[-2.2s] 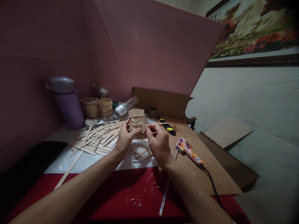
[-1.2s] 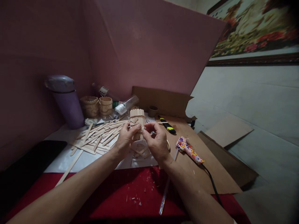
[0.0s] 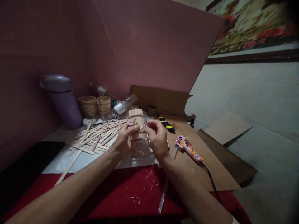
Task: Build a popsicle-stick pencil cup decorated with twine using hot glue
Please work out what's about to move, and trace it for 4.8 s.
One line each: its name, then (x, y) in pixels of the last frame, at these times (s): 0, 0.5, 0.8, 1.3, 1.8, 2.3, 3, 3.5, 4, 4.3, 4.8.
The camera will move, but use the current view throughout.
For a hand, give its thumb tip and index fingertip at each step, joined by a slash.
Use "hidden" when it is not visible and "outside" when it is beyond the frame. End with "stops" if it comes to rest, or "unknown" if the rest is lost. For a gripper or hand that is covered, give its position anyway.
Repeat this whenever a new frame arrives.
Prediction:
right hand: (146, 126)/(147, 123) (143, 127)/(144, 123) (141, 128)/(144, 123) (141, 128)/(145, 123) (144, 127)/(145, 121) (142, 127)/(144, 122) (144, 127)/(143, 123) (143, 128)/(143, 123) (140, 132)/(135, 125) (143, 130)/(136, 123) (191, 150)/(187, 145)

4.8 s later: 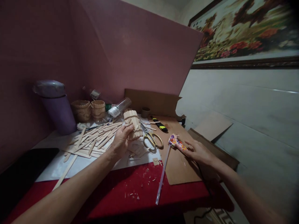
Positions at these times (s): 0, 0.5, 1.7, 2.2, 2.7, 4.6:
popsicle-stick cup with twine and leaf decoration: (133, 124) (134, 126) (138, 128) (139, 128) (138, 129) (135, 125)
floral hot glue gun with glue stick: (180, 145) (185, 140) (160, 136) (160, 136) (161, 136) (180, 140)
left hand: (136, 125)/(135, 124) (137, 126)/(136, 125) (142, 130)/(143, 126) (143, 130)/(143, 126) (143, 131)/(143, 127) (137, 126)/(136, 125)
right hand: (183, 148)/(180, 143) (181, 143)/(178, 140) (153, 142)/(164, 156) (152, 143)/(163, 156) (153, 143)/(163, 157) (179, 140)/(179, 137)

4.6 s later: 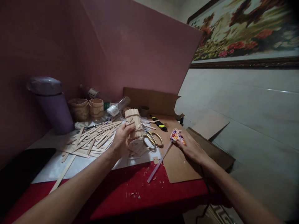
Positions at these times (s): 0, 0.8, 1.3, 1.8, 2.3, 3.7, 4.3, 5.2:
popsicle-stick cup with twine and leaf decoration: (135, 124) (137, 124) (137, 124) (135, 123) (135, 125) (139, 127) (144, 132) (143, 132)
left hand: (137, 125)/(136, 123) (140, 126)/(139, 122) (142, 128)/(137, 122) (139, 126)/(136, 121) (139, 126)/(136, 123) (142, 128)/(139, 126) (144, 129)/(148, 128) (146, 129)/(148, 129)
right hand: (178, 139)/(178, 136) (140, 135)/(144, 122) (143, 130)/(140, 128) (144, 130)/(139, 131) (143, 130)/(140, 132) (146, 123)/(144, 125) (144, 130)/(145, 131) (144, 133)/(144, 133)

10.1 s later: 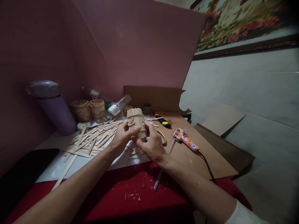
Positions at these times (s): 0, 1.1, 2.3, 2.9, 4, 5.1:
left hand: (141, 127)/(140, 121) (140, 127)/(140, 122) (141, 136)/(142, 128) (142, 136)/(143, 128) (142, 136)/(133, 114) (143, 133)/(136, 119)
right hand: (135, 139)/(141, 123) (133, 138)/(141, 124) (146, 129)/(143, 129) (154, 123)/(153, 124) (146, 130)/(146, 132) (146, 134)/(138, 131)

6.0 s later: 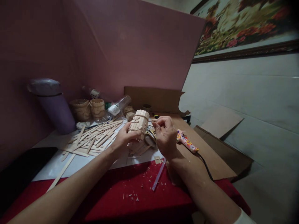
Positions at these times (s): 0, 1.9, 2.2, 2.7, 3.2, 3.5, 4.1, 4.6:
popsicle-stick cup with twine and leaf decoration: (139, 125) (131, 124) (132, 124) (131, 125) (129, 125) stops
right hand: (154, 122)/(157, 126) (151, 124)/(149, 127) stops

